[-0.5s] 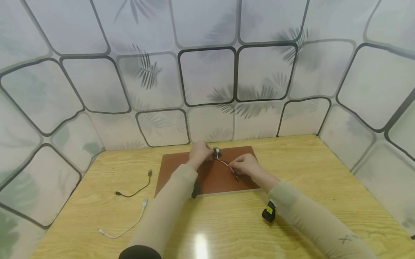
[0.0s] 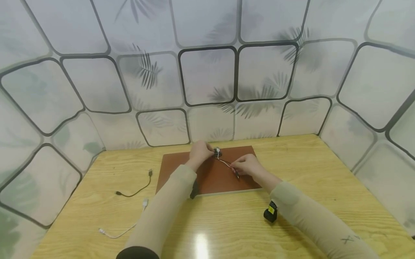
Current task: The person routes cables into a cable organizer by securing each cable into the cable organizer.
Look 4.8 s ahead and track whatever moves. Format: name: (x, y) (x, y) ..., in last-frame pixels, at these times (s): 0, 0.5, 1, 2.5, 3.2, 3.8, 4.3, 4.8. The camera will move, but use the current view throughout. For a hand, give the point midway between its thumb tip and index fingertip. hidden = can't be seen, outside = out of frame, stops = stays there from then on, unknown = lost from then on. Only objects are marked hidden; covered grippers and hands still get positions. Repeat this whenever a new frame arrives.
left hand: (213, 152) (214, 153) (213, 154) (208, 154) (202, 162) (195, 168) (188, 173) (181, 182)
right hand: (231, 166) (229, 167) (229, 168) (229, 166) (226, 166) (217, 166) (211, 171) (205, 174)

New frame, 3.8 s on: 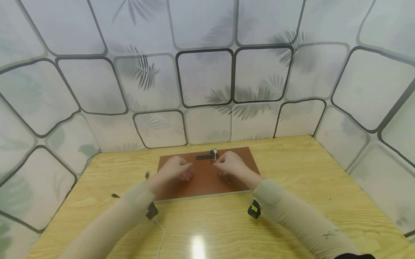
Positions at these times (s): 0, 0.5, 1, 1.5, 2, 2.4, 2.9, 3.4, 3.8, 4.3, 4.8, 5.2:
left hand: (192, 169) (186, 175) (178, 184) (171, 191) (167, 202) (162, 212) (158, 226) (153, 244) (157, 251) (158, 257) outside outside
right hand: (215, 167) (208, 172) (202, 175) (197, 180) (190, 187) (183, 195) (177, 200) (171, 211) (168, 218) (164, 223) (163, 228) (168, 224)

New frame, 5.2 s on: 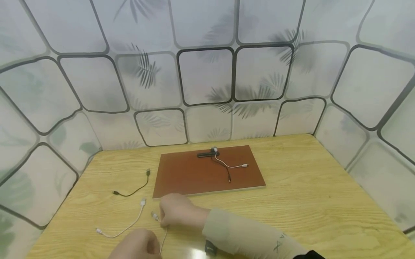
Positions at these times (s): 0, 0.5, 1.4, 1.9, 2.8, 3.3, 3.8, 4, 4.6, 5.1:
white USB cable: (165, 235) (165, 231) (165, 226) (164, 222) (167, 219) (170, 214) (172, 207) (173, 205) (179, 199) (186, 193)
left hand: (159, 258) (158, 253) (160, 247) (161, 241) (166, 236) (169, 230) (170, 223) (172, 221) (179, 214) (186, 207)
right hand: (169, 221) (169, 217) (163, 210) (163, 205) (167, 202) (169, 198) (172, 191) (174, 188) (181, 182) (188, 177)

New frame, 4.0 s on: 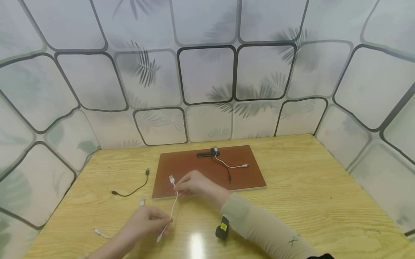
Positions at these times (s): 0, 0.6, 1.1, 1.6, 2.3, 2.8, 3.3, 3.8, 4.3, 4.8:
white USB cable: (173, 206) (179, 200) (186, 193) (190, 189) (195, 182) (197, 177) (198, 172) (202, 168) stops
left hand: (172, 222) (179, 214) (186, 208) (189, 204) (192, 196) (196, 190) (198, 182) (201, 178) (200, 174) (200, 173)
right hand: (174, 189) (181, 183) (188, 177) (193, 173) (197, 168) (198, 163) (202, 158) (206, 156) stops

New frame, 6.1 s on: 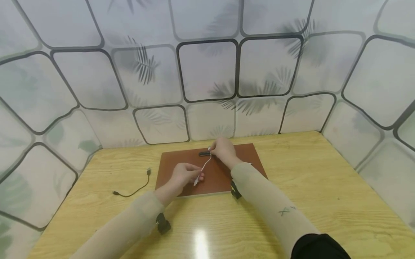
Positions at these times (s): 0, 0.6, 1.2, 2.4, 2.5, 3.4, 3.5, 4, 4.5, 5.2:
left hand: (201, 171) (203, 173) (196, 170) (184, 172) (181, 173) (166, 180) (163, 180) (154, 186) (140, 193) (125, 206)
right hand: (211, 152) (210, 153) (213, 150) (198, 155) (196, 156) (180, 169) (178, 170) (170, 178) (158, 193) (150, 212)

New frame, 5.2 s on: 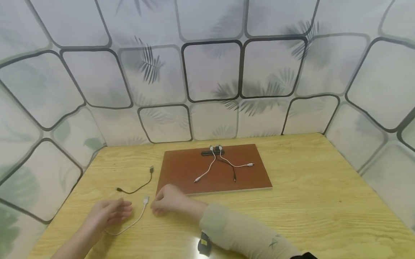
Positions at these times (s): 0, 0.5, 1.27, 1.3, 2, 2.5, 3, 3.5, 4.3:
white USB cable: (130, 225) (130, 225) (137, 222) (138, 221) (146, 217) (147, 216) (148, 213) (151, 210) (157, 204)
left hand: (128, 202) (130, 214) (136, 223) (136, 223) (144, 220) (147, 219) (149, 219) (152, 217) (159, 209)
right hand: (152, 209) (150, 211) (147, 211) (147, 212) (147, 209) (148, 202) (153, 196) (156, 190) (163, 183)

